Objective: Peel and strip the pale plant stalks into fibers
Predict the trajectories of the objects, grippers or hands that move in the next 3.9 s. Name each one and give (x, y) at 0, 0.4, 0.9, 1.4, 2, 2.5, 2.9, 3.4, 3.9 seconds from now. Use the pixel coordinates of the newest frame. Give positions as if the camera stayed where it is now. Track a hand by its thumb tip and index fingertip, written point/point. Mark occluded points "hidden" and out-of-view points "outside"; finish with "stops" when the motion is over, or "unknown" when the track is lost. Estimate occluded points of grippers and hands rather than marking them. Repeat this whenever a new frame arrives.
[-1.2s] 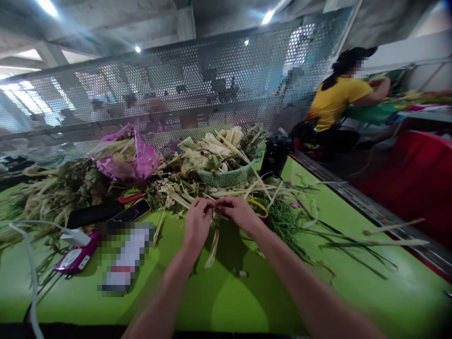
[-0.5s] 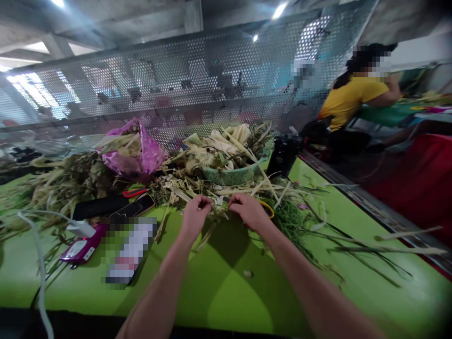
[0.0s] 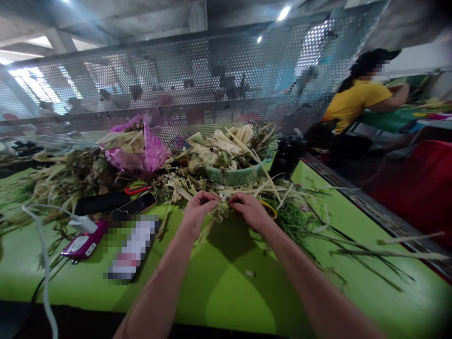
small pale fibrous stalk piece: (220, 209) (221, 210) (220, 212) (221, 213) (220, 218) (221, 220) (222, 221) (219, 217) (221, 224)
left hand: (219, 201)/(214, 201) (216, 201)/(214, 202) (219, 204)/(215, 203) (218, 208)/(223, 205) (221, 212)/(225, 213) (225, 214)/(223, 214) (223, 212)/(224, 215) (220, 203)/(221, 205) (224, 206)/(226, 209)
right hand: (231, 205)/(230, 206) (232, 204)/(231, 206) (226, 203)/(228, 203) (225, 204)/(227, 206) (233, 195)/(233, 192) (235, 194)/(237, 191) (236, 194)/(237, 191) (243, 195)/(244, 187) (403, 170)/(406, 159)

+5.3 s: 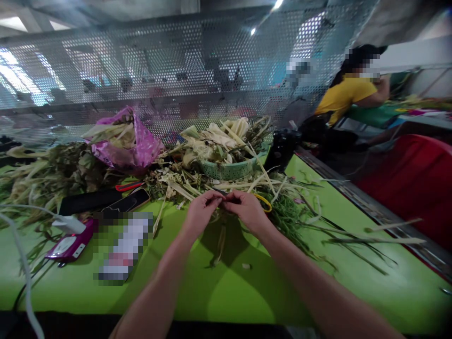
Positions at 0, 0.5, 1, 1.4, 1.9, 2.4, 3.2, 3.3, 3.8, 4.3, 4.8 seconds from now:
left hand: (221, 200)/(225, 199) (221, 198)/(218, 198) (217, 206)/(219, 200) (216, 202)/(220, 202) (219, 203)/(219, 203) (221, 207)/(218, 205) (214, 198)/(215, 201) (211, 195)/(212, 198) (211, 192)/(209, 194) (208, 190)/(206, 194) (215, 193)/(214, 195)

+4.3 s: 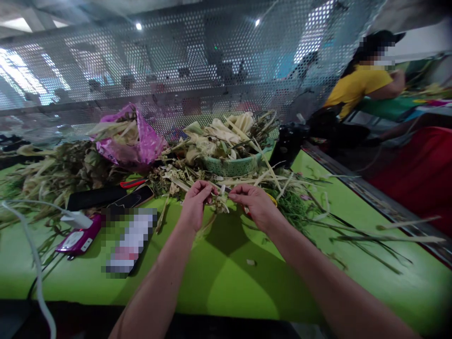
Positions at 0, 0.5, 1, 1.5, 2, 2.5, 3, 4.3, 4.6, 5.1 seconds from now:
small pale fibrous stalk piece: (220, 202) (221, 202) (228, 200) (223, 199) (226, 198) (224, 195) (226, 196) (201, 182) stops
scissors with red and yellow handles: (267, 198) (267, 198) (267, 198) (267, 198) (267, 198) (267, 198) (267, 198) hidden (283, 197) (254, 207)
left hand: (212, 187)/(210, 190) (219, 189)/(218, 192) (229, 197)/(224, 198) (225, 195)/(221, 194) (229, 201)/(224, 197) (222, 194)/(219, 196) (222, 197)/(225, 191) (203, 181)/(205, 179) stops

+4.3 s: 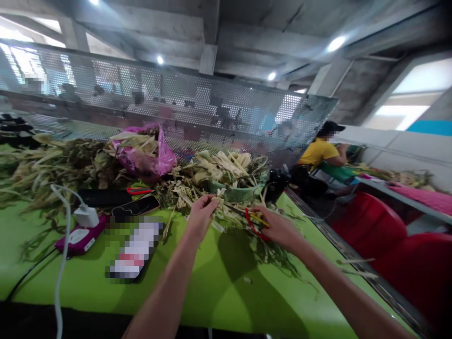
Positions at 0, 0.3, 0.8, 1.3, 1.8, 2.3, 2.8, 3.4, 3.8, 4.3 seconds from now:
scissors with red and yellow handles: hidden (274, 224) (255, 228) (254, 226) (253, 223) (253, 224) (252, 223) (251, 222) (256, 222) (257, 223)

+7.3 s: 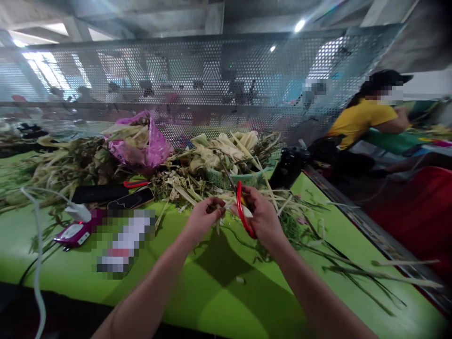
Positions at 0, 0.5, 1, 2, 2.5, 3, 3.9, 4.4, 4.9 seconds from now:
small pale fibrous stalk piece: (222, 210) (218, 206) (200, 192) (206, 194) (200, 195) (204, 195) (203, 199) (203, 199) (213, 205)
scissors with red and yellow handles: (240, 200) (240, 199) (234, 215) (234, 215) (238, 206) (239, 210) (234, 216) (235, 213) (239, 204)
left hand: (226, 210)/(225, 207) (220, 205)/(219, 206) (202, 193)/(199, 191) (206, 196)/(205, 197) (201, 194)/(204, 193) (206, 192)/(206, 193) (207, 194)/(204, 197) (205, 193)/(204, 194) (215, 199)/(209, 201)
right hand: (231, 206)/(235, 188) (231, 204)/(234, 189) (223, 223)/(220, 203) (225, 222)/(223, 211) (226, 210)/(227, 203) (226, 216)/(225, 199) (224, 222)/(223, 208) (225, 218)/(225, 209) (226, 208)/(230, 196)

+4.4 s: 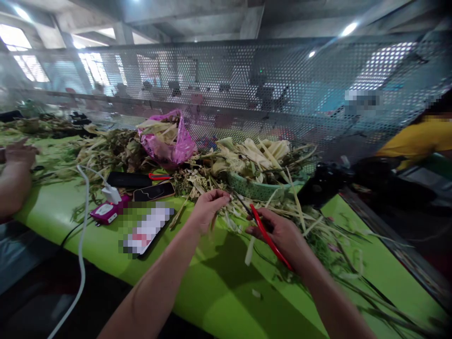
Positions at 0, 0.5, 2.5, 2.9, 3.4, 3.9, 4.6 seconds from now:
small pale fibrous stalk piece: (227, 202) (237, 210) (223, 195) (227, 198) (228, 201) (229, 202) (238, 213)
scissors with red and yellow handles: (259, 223) (266, 215) (253, 229) (252, 232) (252, 231) (253, 228) (264, 214)
left hand: (231, 198)/(228, 198) (241, 205)/(232, 206) (222, 194)/(218, 195) (228, 197)/(220, 200) (232, 200)/(224, 203) (232, 200)/(227, 202) (238, 203)/(231, 207)
right hand: (249, 227)/(247, 217) (251, 217)/(255, 204) (240, 228)/(238, 213) (237, 227)/(231, 213) (238, 225)/(234, 214) (238, 223)/(237, 217) (249, 218)/(258, 203)

